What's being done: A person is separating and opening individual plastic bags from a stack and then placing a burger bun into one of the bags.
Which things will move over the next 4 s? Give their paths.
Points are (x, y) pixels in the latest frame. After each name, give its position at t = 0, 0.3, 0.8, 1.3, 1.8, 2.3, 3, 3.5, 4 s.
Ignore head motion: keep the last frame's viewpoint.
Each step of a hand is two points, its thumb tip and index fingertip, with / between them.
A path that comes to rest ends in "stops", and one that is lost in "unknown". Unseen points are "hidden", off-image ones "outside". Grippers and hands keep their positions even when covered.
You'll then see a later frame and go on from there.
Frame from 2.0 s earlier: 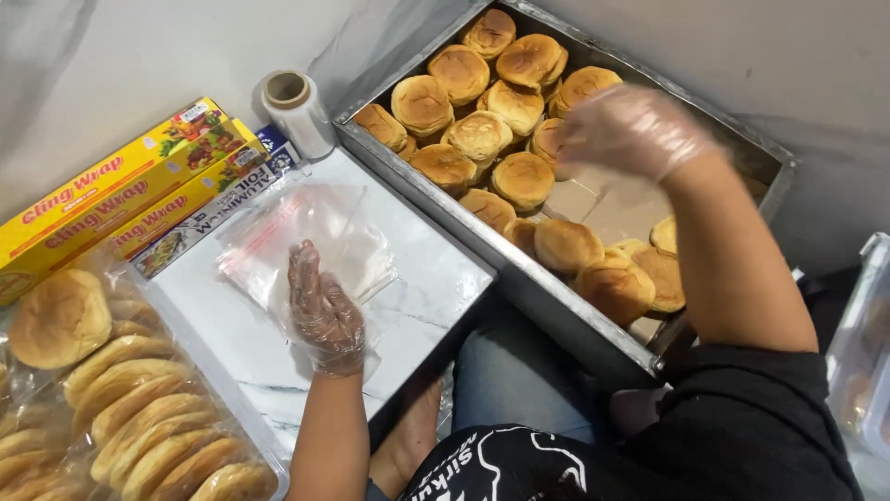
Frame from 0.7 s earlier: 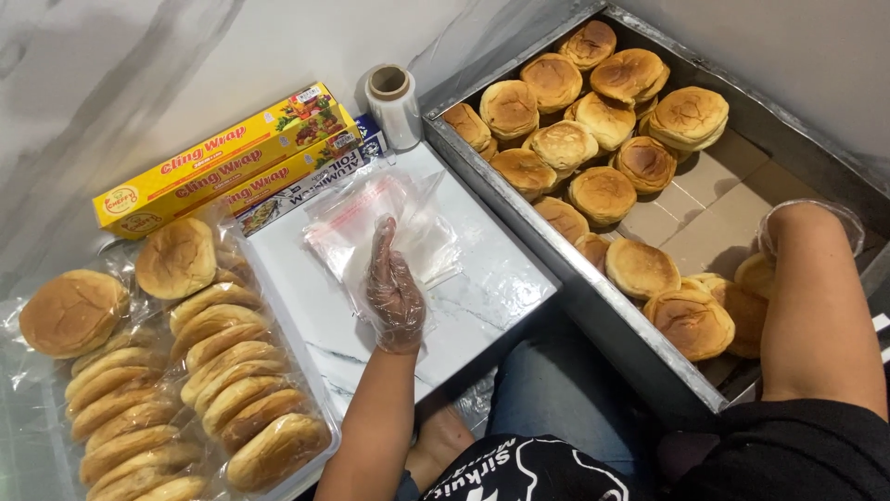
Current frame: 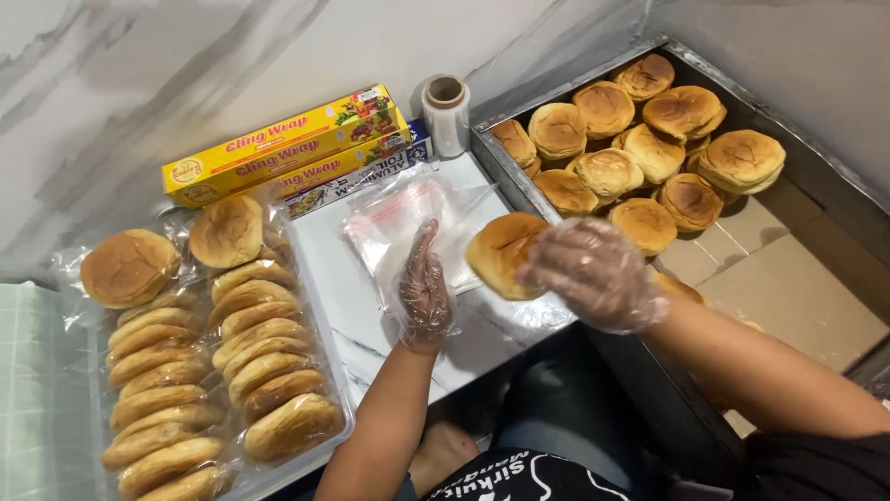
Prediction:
golden burger bun: (509, 255) (491, 253) (484, 250) (480, 258) (484, 253) (474, 265) (438, 224) (473, 248) (497, 281)
clear plastic bag: (434, 262) (436, 262) (468, 269) (473, 272) (478, 273) (471, 278) (445, 243) (476, 251) (494, 275)
left hand: (434, 256)/(434, 226) (447, 265)/(454, 231) (473, 285)/(482, 246) (477, 288)/(491, 244) (485, 293)/(489, 249) (434, 235)/(446, 233) (426, 228)/(415, 223) (439, 241)/(431, 229) (454, 246)/(457, 238)
right hand: (548, 283)/(526, 267) (511, 284)/(496, 278) (510, 280)/(490, 272) (506, 283)/(492, 266) (500, 290)/(492, 277) (498, 303)/(494, 299) (543, 208)/(514, 187) (527, 218)/(525, 216) (515, 231)/(515, 229)

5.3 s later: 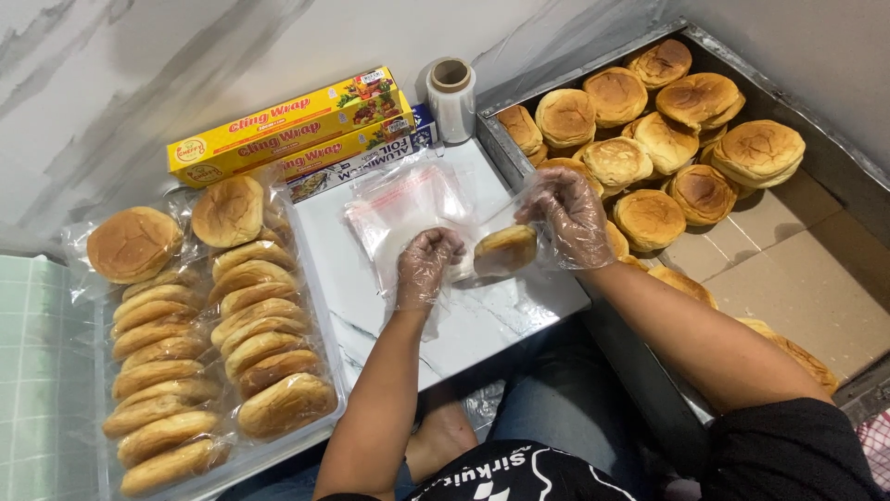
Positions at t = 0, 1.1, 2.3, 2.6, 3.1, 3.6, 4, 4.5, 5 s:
golden burger bun: (505, 252) (483, 270) (468, 295) (461, 290) (466, 290) (473, 245) (408, 232) (100, 257) (118, 237)
clear plastic bag: (498, 244) (481, 256) (470, 293) (463, 294) (469, 291) (475, 253) (414, 235) (105, 259) (119, 240)
left hand: (451, 236)/(447, 232) (429, 228)/(421, 225) (408, 241)/(400, 257) (404, 245)/(399, 253) (393, 229)/(376, 223) (478, 261)/(464, 233) (400, 232)/(403, 232) (87, 263)/(114, 260) (120, 248)/(124, 259)
right hand: (545, 189)/(545, 170) (521, 207)/(527, 178) (508, 290)/(493, 282) (476, 295)/(469, 244) (492, 295)/(476, 272) (499, 256)/(492, 239) (511, 223)/(496, 206) (505, 218)/(494, 205) (502, 222)/(490, 210)

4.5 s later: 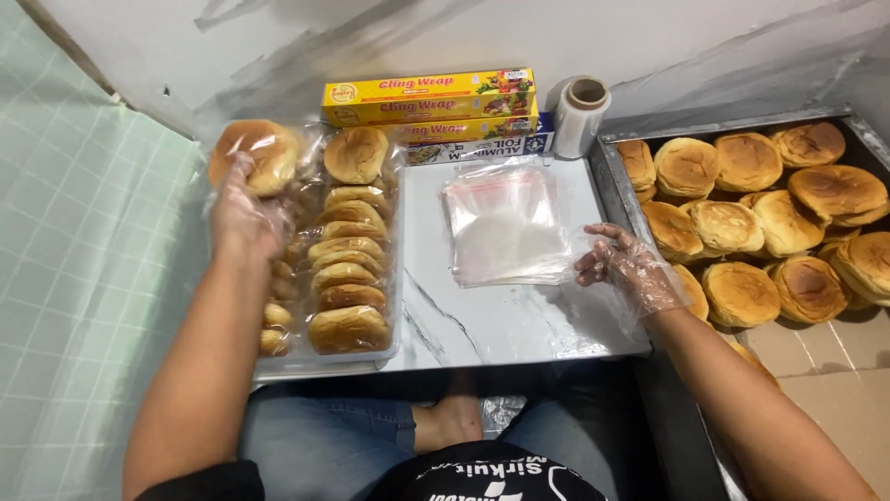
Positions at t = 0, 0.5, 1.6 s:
golden burger bun: (256, 156) (263, 147) (280, 143)
clear plastic bag: (259, 159) (263, 149) (281, 146)
left hand: (246, 157)/(262, 162) (262, 156)/(260, 166) (497, 242)/(476, 213)
right hand: (595, 240)/(586, 226) (590, 243)/(581, 229) (614, 232)/(601, 232)

